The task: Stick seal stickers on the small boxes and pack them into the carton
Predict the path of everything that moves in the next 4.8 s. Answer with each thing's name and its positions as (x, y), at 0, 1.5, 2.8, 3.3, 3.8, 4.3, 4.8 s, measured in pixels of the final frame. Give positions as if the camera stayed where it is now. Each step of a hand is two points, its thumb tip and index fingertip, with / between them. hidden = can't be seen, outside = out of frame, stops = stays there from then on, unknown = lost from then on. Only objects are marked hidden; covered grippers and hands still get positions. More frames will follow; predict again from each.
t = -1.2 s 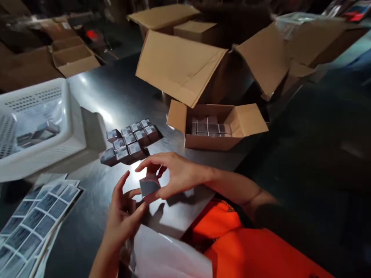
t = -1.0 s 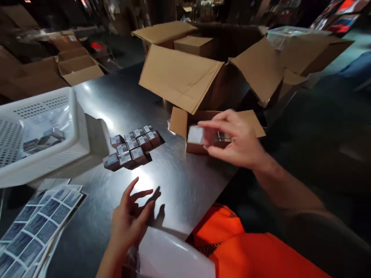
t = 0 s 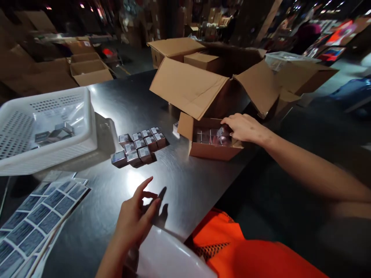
small dark box: (145, 154) (145, 154) (157, 128) (157, 154) (148, 186) stops
nearly empty white sticker backing sheet: (173, 256) (136, 207) (140, 245) stops
dark square seal sticker: hidden hidden (145, 159) (137, 168) (141, 169) (147, 170) (148, 172)
left hand: (158, 196)/(152, 179) (102, 183)/(107, 180) (138, 188)/(133, 180) (143, 190)/(129, 174) (146, 195)/(144, 178) (147, 188)/(138, 173) (145, 189)/(139, 175)
right hand: (231, 131)/(222, 126) (133, 192)/(128, 187) (150, 168)/(158, 133) (149, 179)/(151, 158) unknown

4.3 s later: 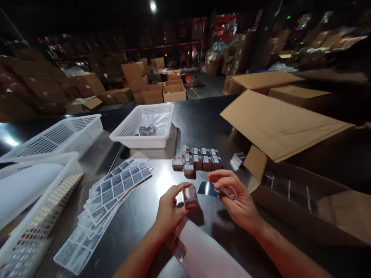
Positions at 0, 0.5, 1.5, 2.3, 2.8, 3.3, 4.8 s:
small dark box: (188, 198) (191, 199) (194, 204) (193, 201) (170, 182) (173, 183) (199, 209)
nearly empty white sticker backing sheet: (206, 253) (206, 253) (206, 253) (206, 253) (208, 221) (221, 277) (221, 277)
dark square seal sticker: (208, 189) (206, 191) (195, 201) (194, 200) (170, 181) (174, 181) hidden
dark square seal sticker: hidden hidden hidden hidden hidden (195, 219) (200, 214)
left hand: (193, 205)/(190, 185) (191, 204)/(190, 187) (196, 210)/(193, 192) (195, 207)/(191, 190) (177, 188)/(166, 176) (181, 189)/(170, 175) (198, 221)/(190, 201)
right hand: (216, 188)/(215, 189) (209, 187)/(208, 183) (198, 201)/(205, 180) (196, 196)/(208, 177) (186, 219)/(181, 218) (201, 226)/(203, 220) (201, 213)/(202, 180)

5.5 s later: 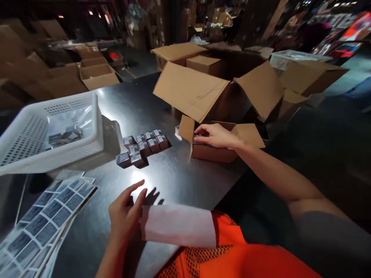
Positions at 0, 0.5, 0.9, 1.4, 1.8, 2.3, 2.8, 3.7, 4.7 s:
small dark box: (137, 160) (137, 160) (137, 160) (137, 160) (137, 160) (139, 168) (142, 182) (149, 184) (149, 184)
nearly empty white sticker backing sheet: (179, 225) (160, 198) (154, 189) (136, 192) (133, 207) (146, 212) stops
dark square seal sticker: hidden hidden hidden hidden (120, 212) (132, 184) (142, 159) (142, 184) (145, 183)
left hand: (144, 189)/(141, 183) (108, 185)/(113, 184) (108, 180)/(116, 183) (125, 189)/(127, 180) (125, 201)/(130, 197) (131, 184)/(127, 181) (139, 189)/(131, 176) (143, 194)/(136, 179) (144, 193)/(137, 179)
right hand: (194, 141)/(194, 135) (132, 215)/(122, 196) (130, 189)/(128, 188) (128, 205)/(127, 209) (128, 207)/(121, 205) (140, 172)/(129, 167) (147, 171)/(146, 163) (143, 181)/(147, 160) (144, 180)/(150, 157)

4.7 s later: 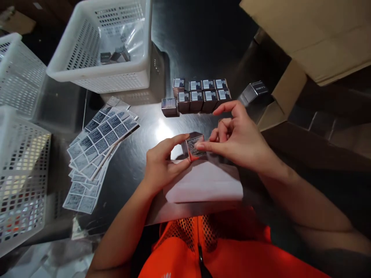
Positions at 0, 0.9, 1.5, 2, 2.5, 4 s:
small dark box: (195, 147) (163, 127) (164, 128) (167, 130) (182, 144) (188, 150)
nearly empty white sticker backing sheet: (203, 183) (190, 163) (189, 151) (192, 148) (200, 181) (200, 181)
dark square seal sticker: (197, 147) (163, 125) (164, 125) (167, 128) hidden hidden
dark square seal sticker: hidden hidden hidden hidden (210, 140) (191, 152)
left hand: (190, 155)/(186, 137) (170, 134)/(158, 128) (170, 135)/(158, 126) (173, 135)/(160, 129) (185, 157)/(173, 136) (185, 161)/(182, 140)
right hand: (198, 144)/(214, 116) (158, 189)/(159, 175) (168, 177)/(165, 178) (167, 186)/(172, 189) (213, 132)/(217, 112) (194, 150)/(207, 115)

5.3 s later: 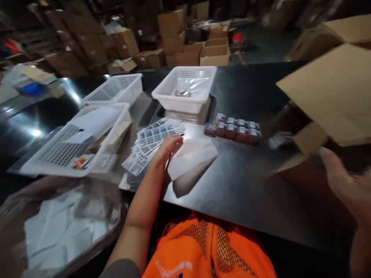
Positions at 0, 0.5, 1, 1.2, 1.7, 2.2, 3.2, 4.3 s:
full sheet of dark seal stickers: (159, 134) (159, 134) (162, 135) (164, 135) (185, 157) (198, 159) (190, 167) (180, 164)

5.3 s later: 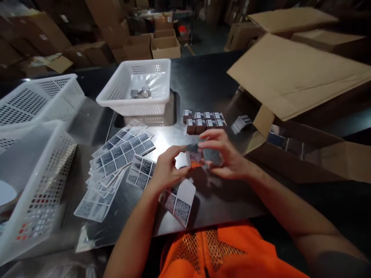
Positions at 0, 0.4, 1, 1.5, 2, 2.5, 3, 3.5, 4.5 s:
small dark box: (195, 155) (200, 162) (201, 165) (198, 160) (172, 143) (172, 142) (171, 142) (193, 160) (201, 164)
full sheet of dark seal stickers: (161, 188) (161, 188) (161, 188) (161, 188) (155, 188) (161, 184) (163, 181) (172, 186) (172, 186)
dark square seal sticker: (212, 158) (212, 157) (205, 161) (204, 158) (173, 141) (172, 140) (172, 140) hidden hidden
dark square seal sticker: (181, 211) (181, 211) (181, 211) (181, 211) (186, 183) (187, 181) (186, 198) (209, 162) (205, 166)
left hand: (189, 166)/(189, 151) (194, 168)/(196, 152) (197, 169)/(198, 153) (195, 166)/(194, 150) (173, 151)/(165, 139) (174, 149)/(164, 140) (175, 148)/(163, 139) (194, 167)/(193, 150) (197, 172)/(197, 153)
right hand: (207, 160)/(200, 146) (215, 153)/(213, 141) (208, 159)/(212, 139) (205, 157)/(216, 138) (190, 180)/(185, 174) (195, 180)/(185, 173) (204, 197)/(196, 195) (213, 154)/(216, 141) (212, 156)/(217, 145)

